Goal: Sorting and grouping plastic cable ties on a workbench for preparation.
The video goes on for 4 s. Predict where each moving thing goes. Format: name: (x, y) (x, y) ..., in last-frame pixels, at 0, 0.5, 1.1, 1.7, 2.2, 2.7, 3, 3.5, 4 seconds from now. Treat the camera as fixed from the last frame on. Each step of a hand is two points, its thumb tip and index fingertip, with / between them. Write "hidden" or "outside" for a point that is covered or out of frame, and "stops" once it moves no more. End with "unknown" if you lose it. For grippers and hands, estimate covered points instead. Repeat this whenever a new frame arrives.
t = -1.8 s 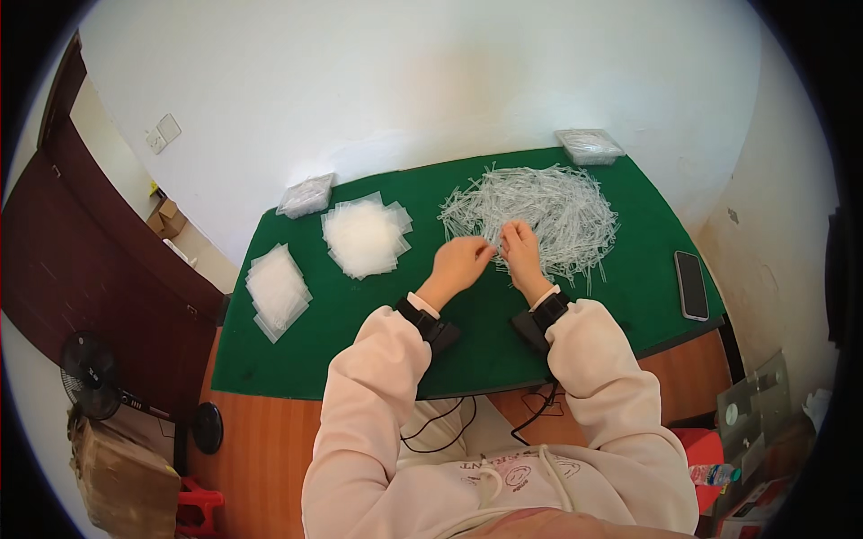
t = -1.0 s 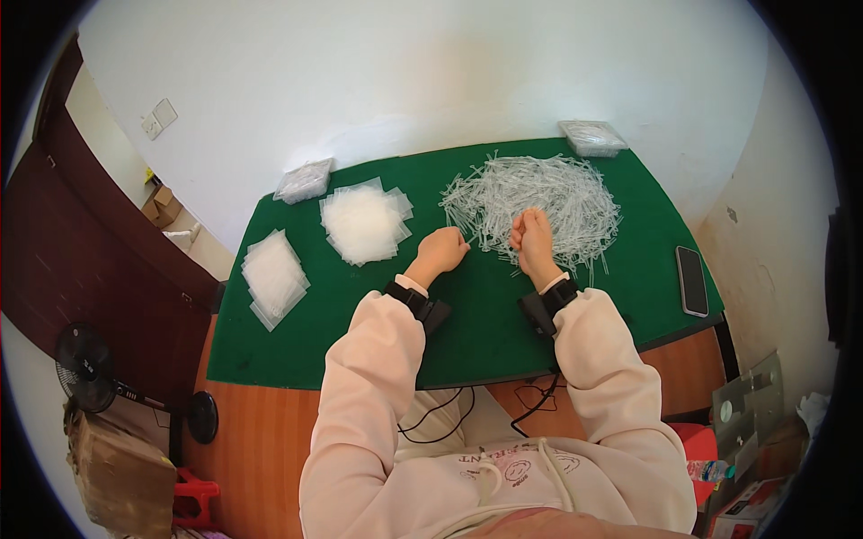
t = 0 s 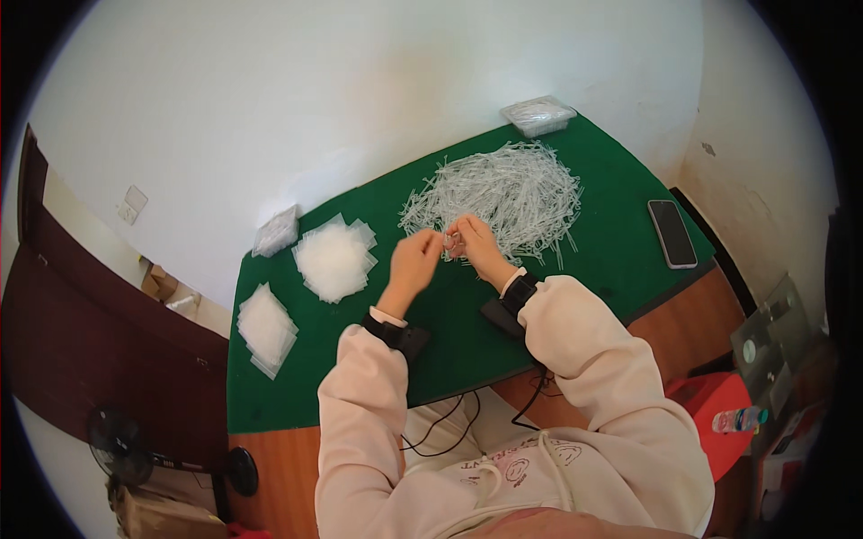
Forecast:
left hand: (438, 238)/(436, 243) (410, 236)/(398, 241) (445, 231)/(442, 231) (462, 242)/(460, 243) (431, 235)/(423, 228) (431, 250)/(428, 235) (432, 247)/(423, 233) (437, 247)/(430, 243) (441, 233)/(437, 235)

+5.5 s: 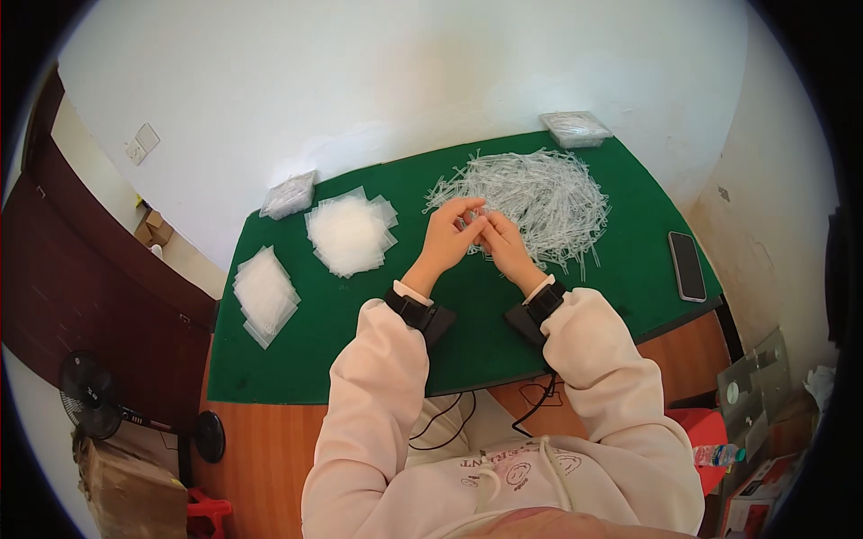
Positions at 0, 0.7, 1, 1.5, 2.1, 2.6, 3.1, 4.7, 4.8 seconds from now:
bunch of clear plastic cable ties: (480, 225) (481, 226) (479, 227) (479, 225) (480, 226) (478, 226) (517, 220) (469, 241) (468, 242)
left hand: (481, 217)/(481, 205) (476, 223)/(478, 207) (476, 222)/(480, 205) (472, 221)/(477, 203) (474, 222)/(479, 205) (471, 218)/(473, 206) (478, 238)/(473, 231) (462, 229)/(463, 217) (459, 226)/(461, 215)
right hand: (481, 220)/(476, 229) (485, 216)/(478, 225) (482, 221)/(476, 229) (484, 219)/(476, 227) (485, 223)/(477, 233) (482, 225)/(473, 229) (522, 203)/(515, 196) (469, 243)/(462, 245) (467, 245)/(460, 246)

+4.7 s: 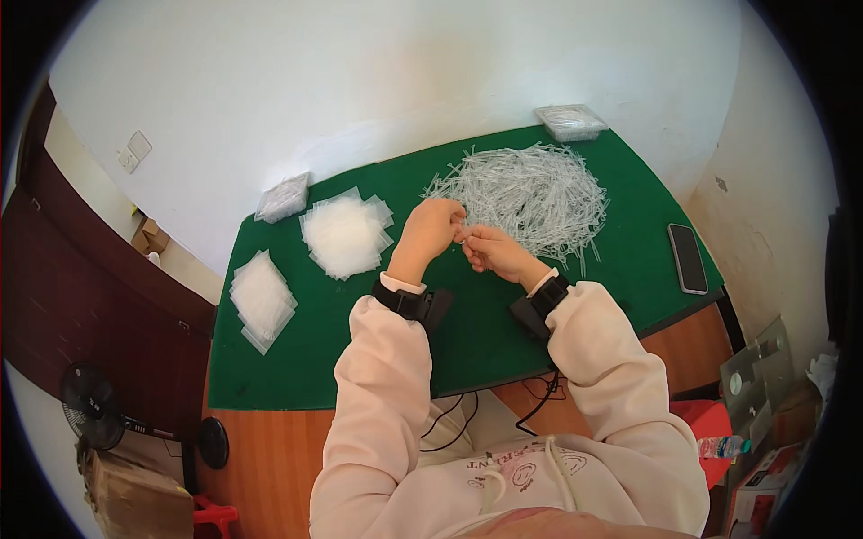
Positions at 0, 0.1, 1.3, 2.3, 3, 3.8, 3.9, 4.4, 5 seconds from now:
bunch of clear plastic cable ties: (467, 239) (466, 240) hidden (471, 246) (517, 220) (497, 227) (504, 222) (505, 224) (468, 250)
left hand: (460, 227)/(460, 214) (456, 224)/(458, 213) (464, 250)/(451, 250) (460, 234)/(458, 224) (485, 256)/(469, 256) (478, 240)/(464, 245) (463, 238)/(446, 242) (457, 249)/(442, 246) (454, 245)/(453, 240)

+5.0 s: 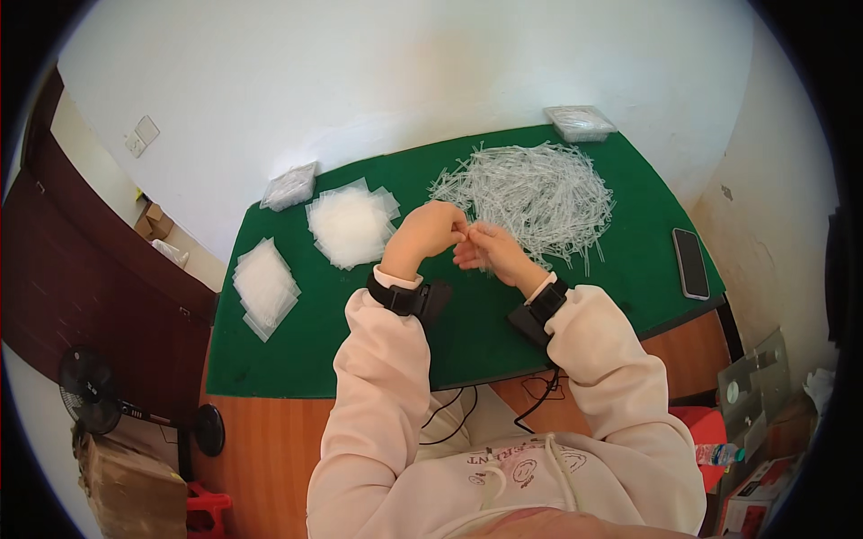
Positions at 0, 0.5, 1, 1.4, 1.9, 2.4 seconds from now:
bunch of clear plastic cable ties: (475, 244) (449, 266) (455, 271) (456, 275) (458, 279) (450, 274)
left hand: (461, 238)/(460, 233) (428, 234)/(425, 227) (429, 243)/(443, 240) (425, 242)/(450, 247) (423, 241)/(445, 256) (349, 240)/(344, 233)
right hand: (472, 225)/(463, 236) (445, 260)/(438, 262) (447, 279)/(434, 272) (452, 282)/(432, 274) (454, 285)/(432, 277) (446, 274)/(433, 275)

